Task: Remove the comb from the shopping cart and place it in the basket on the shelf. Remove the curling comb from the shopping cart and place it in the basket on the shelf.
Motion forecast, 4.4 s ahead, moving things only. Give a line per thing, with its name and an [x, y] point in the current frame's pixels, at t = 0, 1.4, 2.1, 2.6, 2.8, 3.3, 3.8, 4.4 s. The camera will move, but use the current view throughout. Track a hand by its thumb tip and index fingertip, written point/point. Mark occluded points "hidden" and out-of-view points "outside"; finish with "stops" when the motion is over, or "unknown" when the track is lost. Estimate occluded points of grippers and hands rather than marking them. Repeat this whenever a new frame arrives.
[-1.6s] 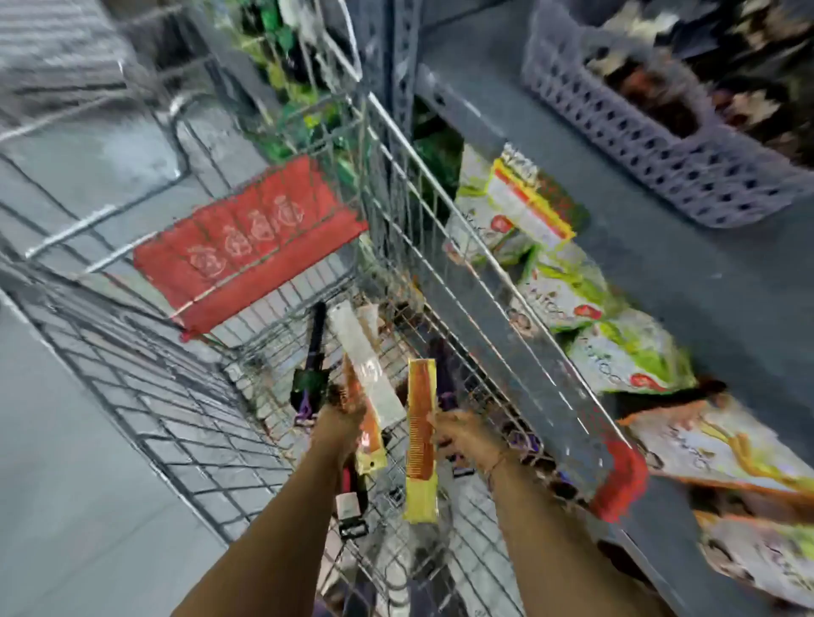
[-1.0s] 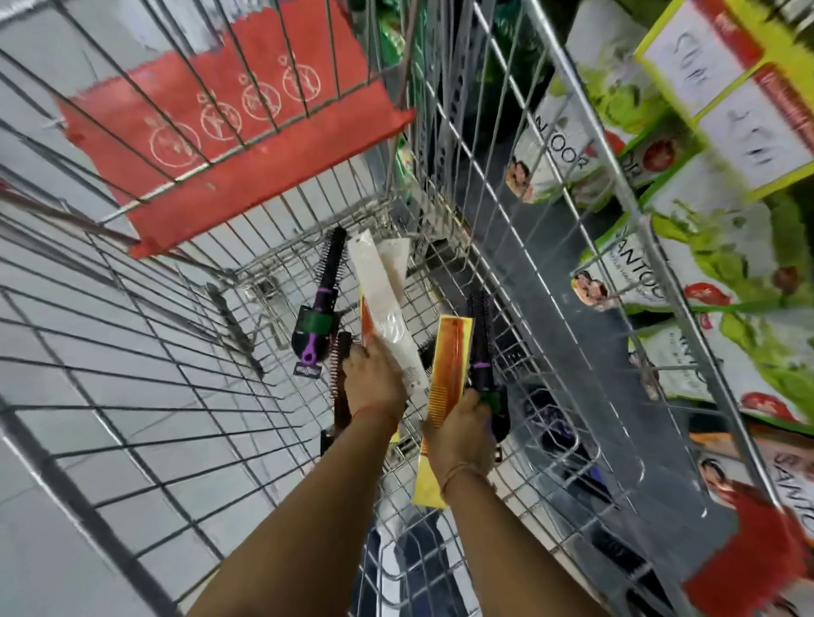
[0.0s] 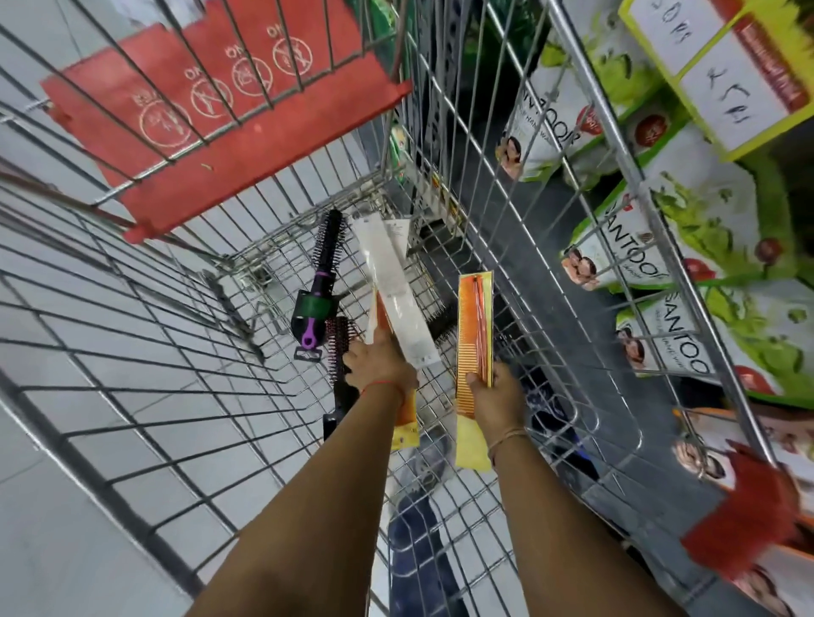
black and purple curling brush: [441, 323] [441, 323] [441, 323] [441, 323] [441, 323] [441, 323] [412, 348] [413, 364]
black and purple curling brush: [474, 342] [474, 342] [474, 342] [474, 342] [474, 342] [474, 342] [480, 345] [475, 360]

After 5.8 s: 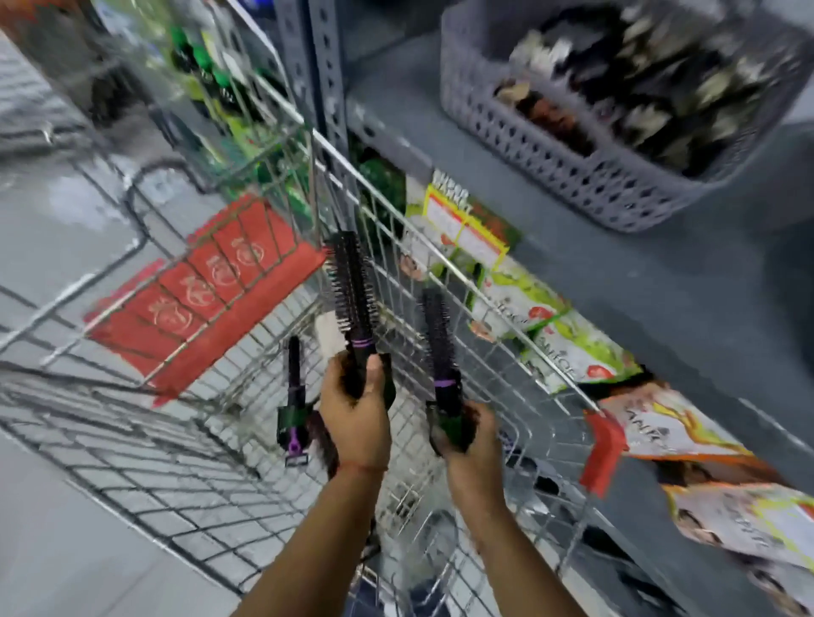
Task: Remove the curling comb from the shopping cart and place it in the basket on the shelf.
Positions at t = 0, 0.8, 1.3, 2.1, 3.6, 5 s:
black and purple curling brush: [360, 331] outside outside hidden hidden outside
black and purple curling brush: [444, 371] outside outside hidden hidden outside
purple curling brush with green tag: [295, 405] hidden hidden hidden [319, 354] outside
black and pink curling brush: [327, 448] [327, 448] [327, 448] [327, 448] [412, 389] outside
left hand: [372, 354]/[374, 348] outside outside [329, 322]/[337, 349] [347, 378]/[329, 380] outside
right hand: [428, 422]/[450, 402] outside outside [417, 337]/[432, 349] [395, 410]/[404, 402] outside

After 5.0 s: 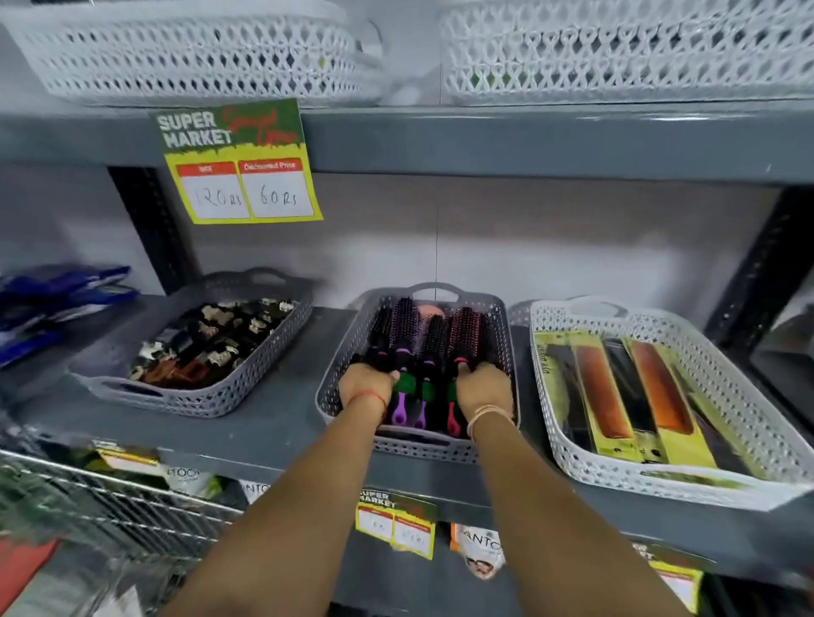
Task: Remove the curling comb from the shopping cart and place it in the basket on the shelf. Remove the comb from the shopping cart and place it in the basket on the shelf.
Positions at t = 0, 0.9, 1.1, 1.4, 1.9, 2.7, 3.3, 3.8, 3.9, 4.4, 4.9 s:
orange comb in white-backed yellow packet: outside outside outside outside outside outside [162, 429] [562, 308] [602, 321] [637, 374] [633, 377]
orange comb in white-backed yellow packet: hidden hidden outside outside outside outside [70, 468] [515, 342] [567, 357] [587, 398] [596, 395]
left hand: [396, 370]/[376, 381] [13, 576]/[22, 593] outside outside outside outside [54, 487]/[100, 487] [503, 331]/[516, 325] [559, 355]/[572, 347] [585, 378]/[570, 376] [579, 410]/[579, 397]
right hand: [465, 362]/[470, 380] [108, 523]/[124, 497] [127, 585]/[149, 559] outside/[167, 613] outside outside [183, 499]/[185, 531] [595, 333]/[570, 369] [644, 338]/[616, 359] [656, 404]/[672, 404] [619, 368]/[627, 361]

